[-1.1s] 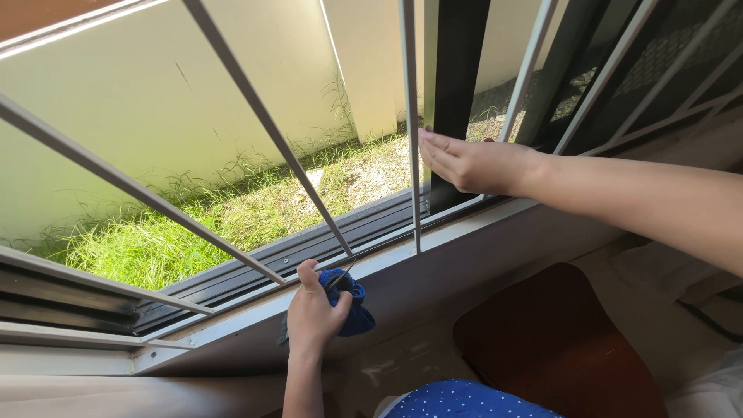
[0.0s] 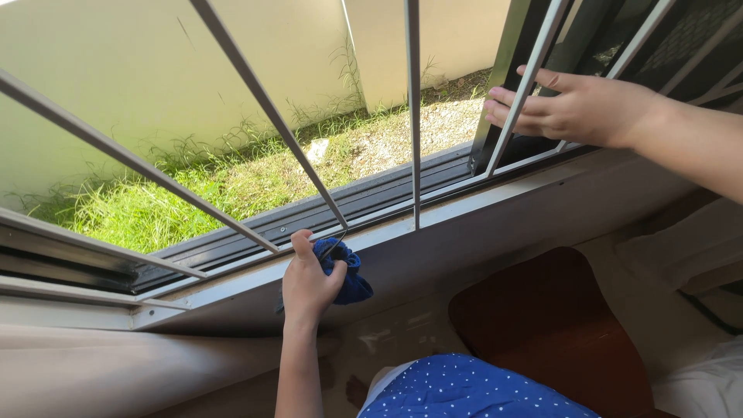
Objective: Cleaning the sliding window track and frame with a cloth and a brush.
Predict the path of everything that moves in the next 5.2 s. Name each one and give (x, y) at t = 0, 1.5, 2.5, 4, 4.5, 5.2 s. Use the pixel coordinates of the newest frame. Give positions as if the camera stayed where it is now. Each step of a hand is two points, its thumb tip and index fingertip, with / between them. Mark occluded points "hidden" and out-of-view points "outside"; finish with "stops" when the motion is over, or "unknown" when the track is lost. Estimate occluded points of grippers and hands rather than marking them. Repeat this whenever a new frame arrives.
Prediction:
blue cloth: (347, 274) (328, 263) (460, 241) (380, 167) (396, 163) (495, 136)
black thin-handled brush: (323, 255) (324, 255) (274, 268) (340, 265) (390, 251) (552, 296)
black-framed sliding window panel: (517, 75) (574, 91) (587, 80) stops
left hand: (338, 261)/(312, 238) (333, 261)/(315, 233) (292, 256)/(287, 233) (339, 260)/(348, 276) (389, 208)/(402, 227) (485, 150)/(497, 135)
right hand: (541, 108)/(489, 113) (543, 97)/(538, 86) (477, 244)/(483, 217) (402, 145)/(388, 147) (391, 268)/(393, 229) (548, 307)/(536, 306)

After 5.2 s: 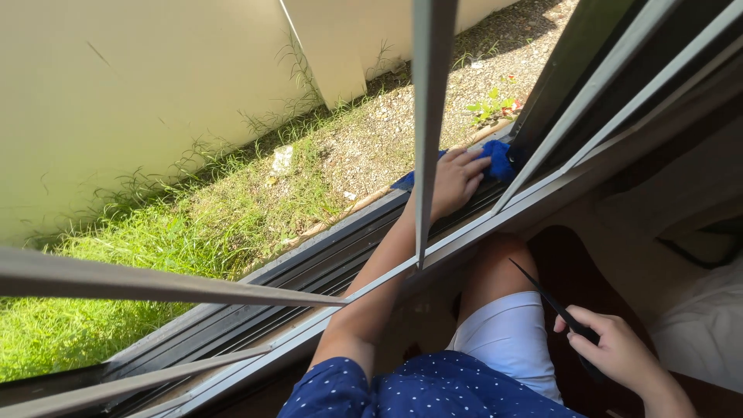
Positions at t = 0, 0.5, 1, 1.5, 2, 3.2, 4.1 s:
blue cloth: (488, 160) (421, 206) (488, 169) (359, 217) (394, 224) (220, 308) (346, 222)
black thin-handled brush: (575, 325) (581, 323) (580, 330) (532, 248) (528, 257) (487, 260) (537, 277)
left hand: (477, 175)/(487, 155) (422, 220)/(419, 202) (482, 186)/(484, 177) (417, 224)/(425, 216) (390, 237)/(397, 230) (251, 288)/(239, 263) (385, 229)/(398, 221)
right hand: (573, 339)/(560, 338) (579, 334)/(566, 332) (573, 339)/(560, 339) (523, 251)/(516, 236) (521, 264)/(513, 252) (481, 267)/(471, 255) (530, 285)/(521, 270)

